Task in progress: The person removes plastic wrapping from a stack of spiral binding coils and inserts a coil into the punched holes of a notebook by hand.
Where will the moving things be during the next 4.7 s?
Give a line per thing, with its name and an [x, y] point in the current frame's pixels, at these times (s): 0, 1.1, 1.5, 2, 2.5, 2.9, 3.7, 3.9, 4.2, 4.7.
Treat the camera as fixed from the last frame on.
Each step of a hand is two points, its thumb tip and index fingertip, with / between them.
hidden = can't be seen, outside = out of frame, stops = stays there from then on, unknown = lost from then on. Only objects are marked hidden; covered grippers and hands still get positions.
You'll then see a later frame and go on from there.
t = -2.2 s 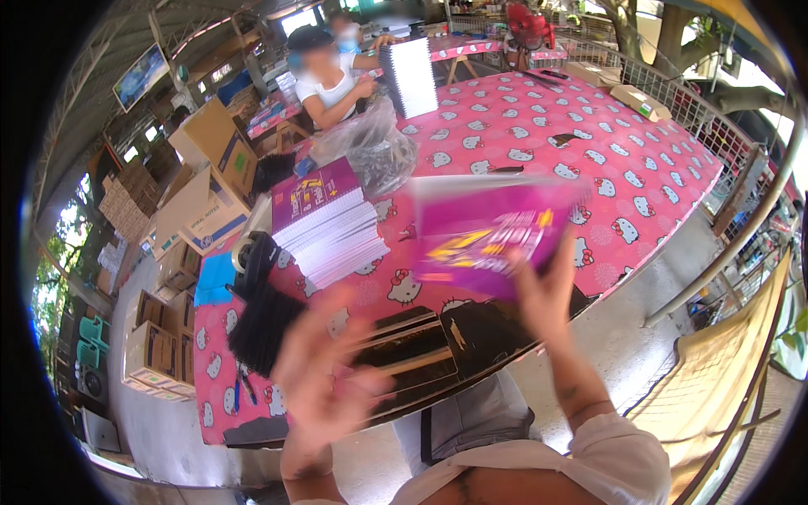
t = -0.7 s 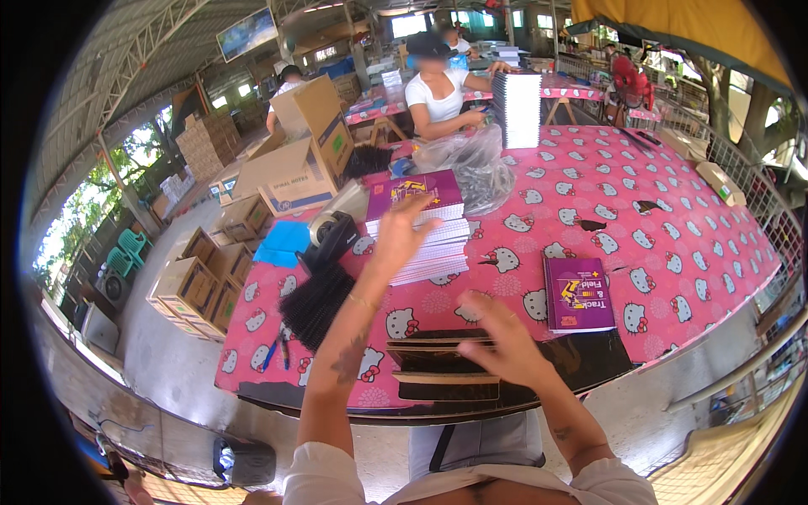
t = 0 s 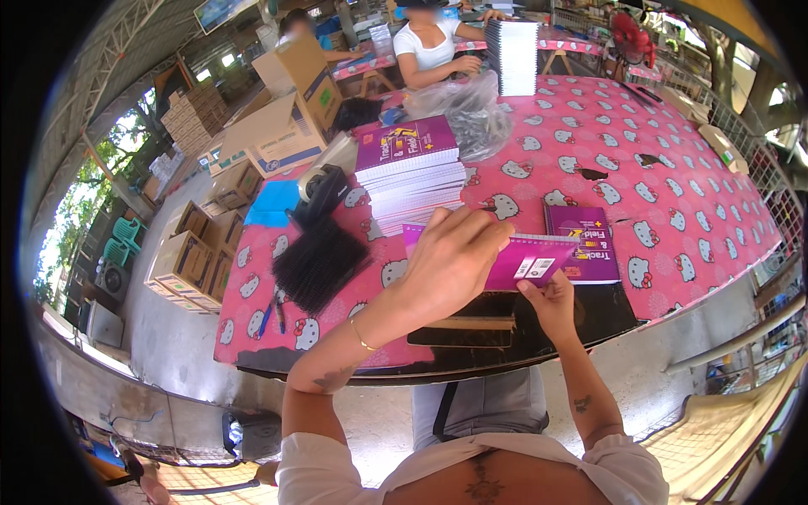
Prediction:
purple Track & Field notebook: [501, 259] [484, 287] [477, 288] [480, 283] [481, 283] [478, 284] [480, 284] [474, 289] [472, 287] [466, 287]
black spiral binding coil: hidden hidden [339, 299] [353, 298] [357, 297] [371, 289] [400, 289] [435, 287] [452, 279] [461, 275]
left hand: [497, 248]/[506, 232] [361, 267]/[351, 259] [362, 289]/[363, 267] [407, 300]/[404, 286] [415, 294]/[413, 280] [423, 289]/[421, 271] [459, 314]/[420, 275] [473, 333]/[442, 291] [480, 338]/[465, 292] [493, 324]/[472, 274]
right hand: [519, 283]/[524, 262] [510, 294]/[524, 260] [517, 284]/[545, 233] [440, 287]/[434, 276] [439, 288]/[436, 280] [445, 287]/[440, 277] [464, 279]/[458, 272] [486, 286]/[471, 269] [494, 281]/[482, 268] [491, 280]/[481, 260]

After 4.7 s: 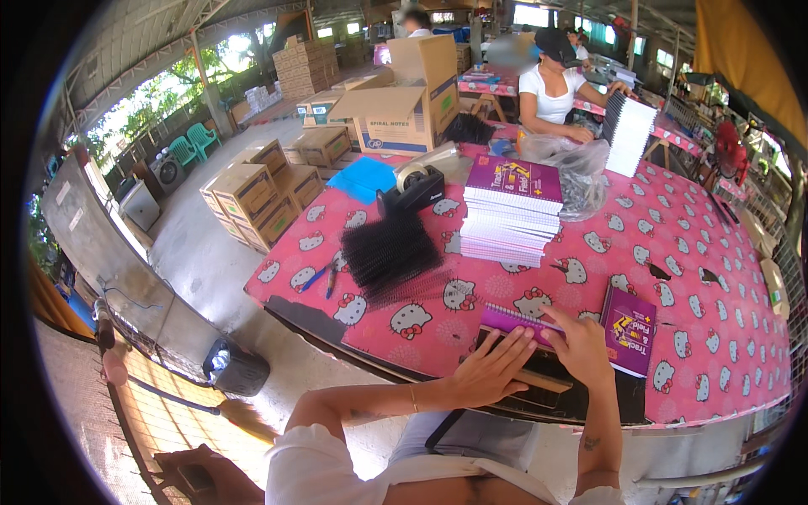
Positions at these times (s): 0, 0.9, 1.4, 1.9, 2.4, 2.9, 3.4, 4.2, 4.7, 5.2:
purple Track & Field notebook: [528, 328] [512, 331] [505, 330] [498, 322] [498, 324] [515, 329] [652, 315] [630, 332] stops
purple Track & Field notebook: [514, 179] [514, 179] [514, 179] [514, 179] [514, 179] [514, 179] [508, 174] [545, 325] [508, 330] [538, 337]
black spiral binding coil: [521, 317] [507, 319] [501, 319] [499, 314] [499, 317] [519, 324] [662, 307] [605, 321] stops
left hand: [529, 371]/[533, 320] [527, 371]/[532, 320] [533, 367]/[536, 315] [540, 354]/[538, 301] [541, 339]/[545, 325] [533, 335]/[536, 326] [516, 193]/[520, 182] [529, 301]/[551, 292] [494, 326]/[507, 312] [434, 289]/[435, 278]
right hand: [547, 331]/[546, 310] [536, 342]/[541, 333] [539, 347]/[539, 332] [532, 350]/[533, 332] [541, 347]/[543, 339] [552, 337]/[560, 329] [649, 363]/[654, 341] [554, 351]/[562, 340] [545, 356]/[562, 331] [557, 353]/[576, 331]

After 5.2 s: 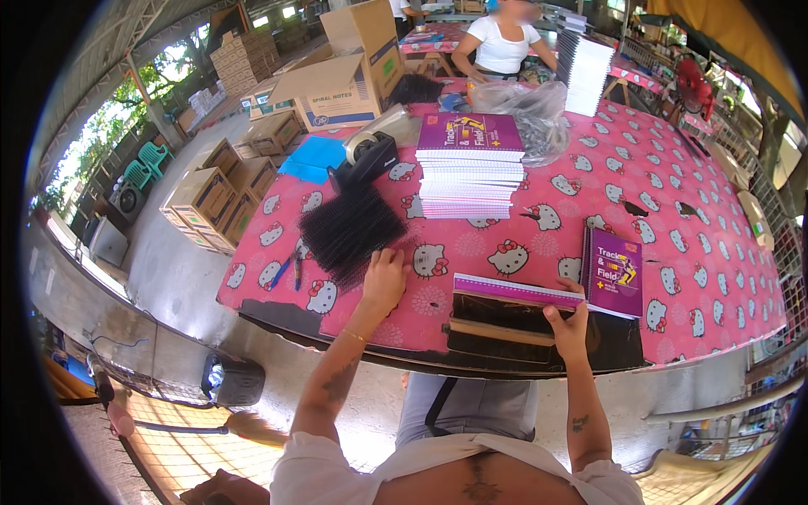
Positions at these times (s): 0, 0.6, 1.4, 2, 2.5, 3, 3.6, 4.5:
purple Track & Field notebook: [519, 292] [520, 290] [521, 292] [522, 291] [514, 292] [503, 289] [502, 292] [488, 286]
black spiral binding coil: [383, 261] [403, 276] [408, 267] [445, 267] [477, 277] [481, 274] [505, 287] [486, 280]
left hand: [402, 259]/[401, 248] [444, 287]/[445, 274] [455, 282]/[455, 265] [486, 316]/[464, 269] [489, 293]/[477, 241] [504, 284]/[493, 229] [504, 302]/[505, 272] [526, 291]/[513, 235]
right hand: [541, 306]/[558, 280] [470, 282]/[471, 270] [476, 281]/[480, 267] [499, 284]/[497, 280] [520, 298]/[515, 283] [516, 296]/[511, 279] [529, 308]/[531, 294] [523, 305]/[517, 286]

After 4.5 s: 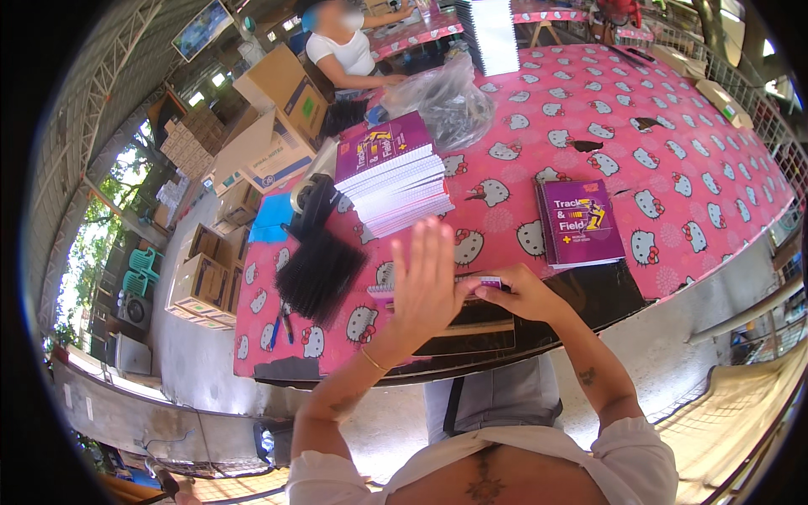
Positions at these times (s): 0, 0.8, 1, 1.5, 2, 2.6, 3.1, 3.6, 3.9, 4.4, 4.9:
purple Track & Field notebook: [438, 289] [431, 290] [439, 288] [587, 195] [583, 222] stops
purple Track & Field notebook: [383, 146] [383, 146] [383, 146] [384, 142] [431, 174] [480, 264] [454, 290] [476, 280] [483, 275] stops
black spiral binding coil: [432, 284] [430, 285] [437, 282] [632, 194] hidden hidden hidden hidden hidden hidden hidden
left hand: [478, 280]/[442, 232] [480, 288]/[472, 278] [479, 285]/[471, 276] [379, 157]/[375, 143] [399, 179]/[397, 162] [457, 260]/[459, 245] [386, 301]/[368, 279] [381, 291]/[379, 275] [398, 299]/[397, 286] [399, 286]/[399, 281] [406, 292]/[399, 280]
right hand: [482, 294]/[469, 277] [498, 279]/[490, 271] [497, 275]/[496, 269] [610, 208]/[622, 182] [509, 246]/[531, 191] [514, 285]/[518, 263] [482, 298]/[497, 252] [459, 310]/[451, 274] [424, 286]/[419, 279] stops

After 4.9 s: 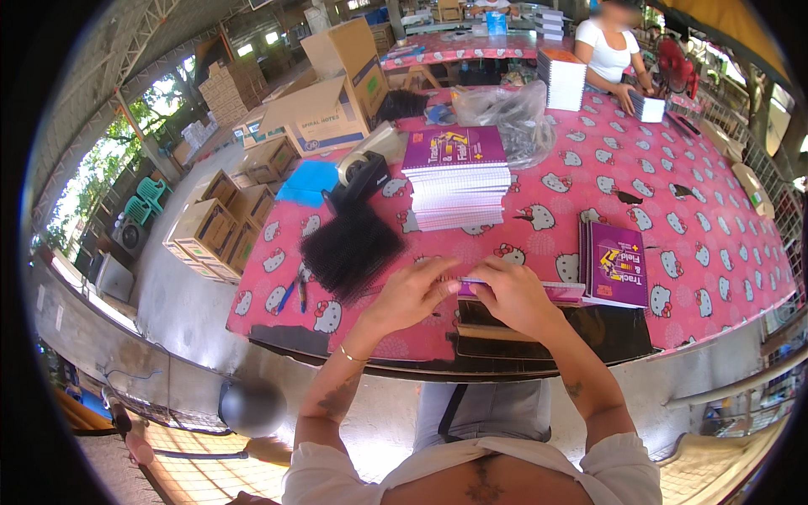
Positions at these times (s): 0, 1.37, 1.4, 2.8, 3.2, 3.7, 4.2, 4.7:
purple Track & Field notebook: [523, 290] [521, 292] [518, 294] [499, 296] [488, 294] [480, 295] stops
black spiral binding coil: [410, 276] [478, 279] [487, 282] [500, 289] [485, 285] stops
left hand: [456, 286]/[453, 272] [494, 311]/[477, 263] [495, 332]/[485, 284] [529, 315]/[505, 258] [522, 343]/[506, 290] [533, 338]/[512, 282] [533, 330]/[516, 275] [536, 313]/[528, 275]
right hand: [475, 285]/[473, 279] [533, 300]/[524, 285] [534, 298]/[525, 283] [523, 305]/[527, 291] [522, 305]/[524, 291] [520, 308]/[519, 296] [521, 311]/[519, 299] [527, 310]/[525, 296]

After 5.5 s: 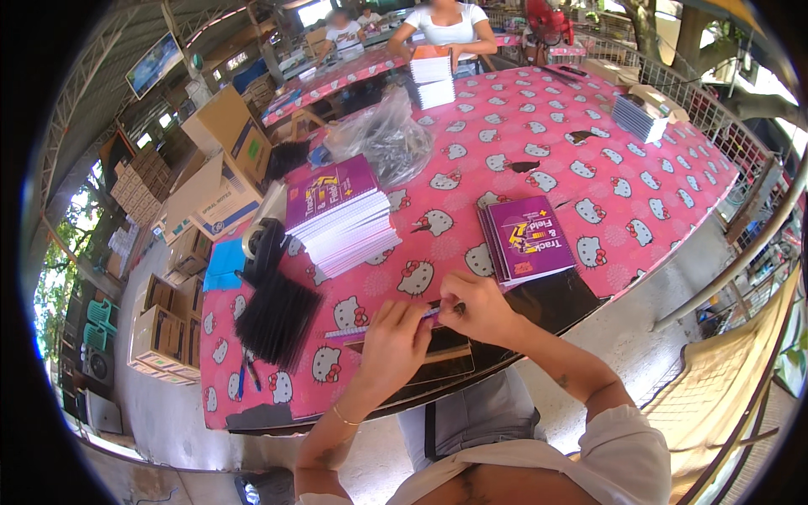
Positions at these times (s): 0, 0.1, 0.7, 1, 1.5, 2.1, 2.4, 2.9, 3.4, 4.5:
purple Track & Field notebook: [391, 328] [396, 319] [528, 235] stops
purple Track & Field notebook: [331, 192] [331, 192] [341, 200] [436, 295] [417, 320] [437, 300] stops
black spiral binding coil: [389, 323] [395, 311] [493, 243] stops
black spiral binding coil: hidden hidden hidden hidden hidden [312, 325] [322, 328] [330, 331] [327, 322] [367, 315]
left hand: [427, 320]/[425, 312] [428, 318]/[432, 299] [326, 213]/[327, 198] [413, 290]/[421, 273] [363, 337]/[355, 312] [328, 325]/[321, 311] [345, 327]/[341, 311] [362, 325]/[356, 312] [370, 315]/[366, 301] [423, 340]/[387, 306]
right hand: [439, 307]/[448, 296] [443, 311]/[440, 293] [503, 287]/[518, 233] [464, 319]/[464, 299] [444, 326]/[450, 289] [467, 306]/[473, 269] [400, 322]/[390, 298] [387, 312]/[383, 306] [389, 314]/[385, 308] [409, 309]/[403, 300]

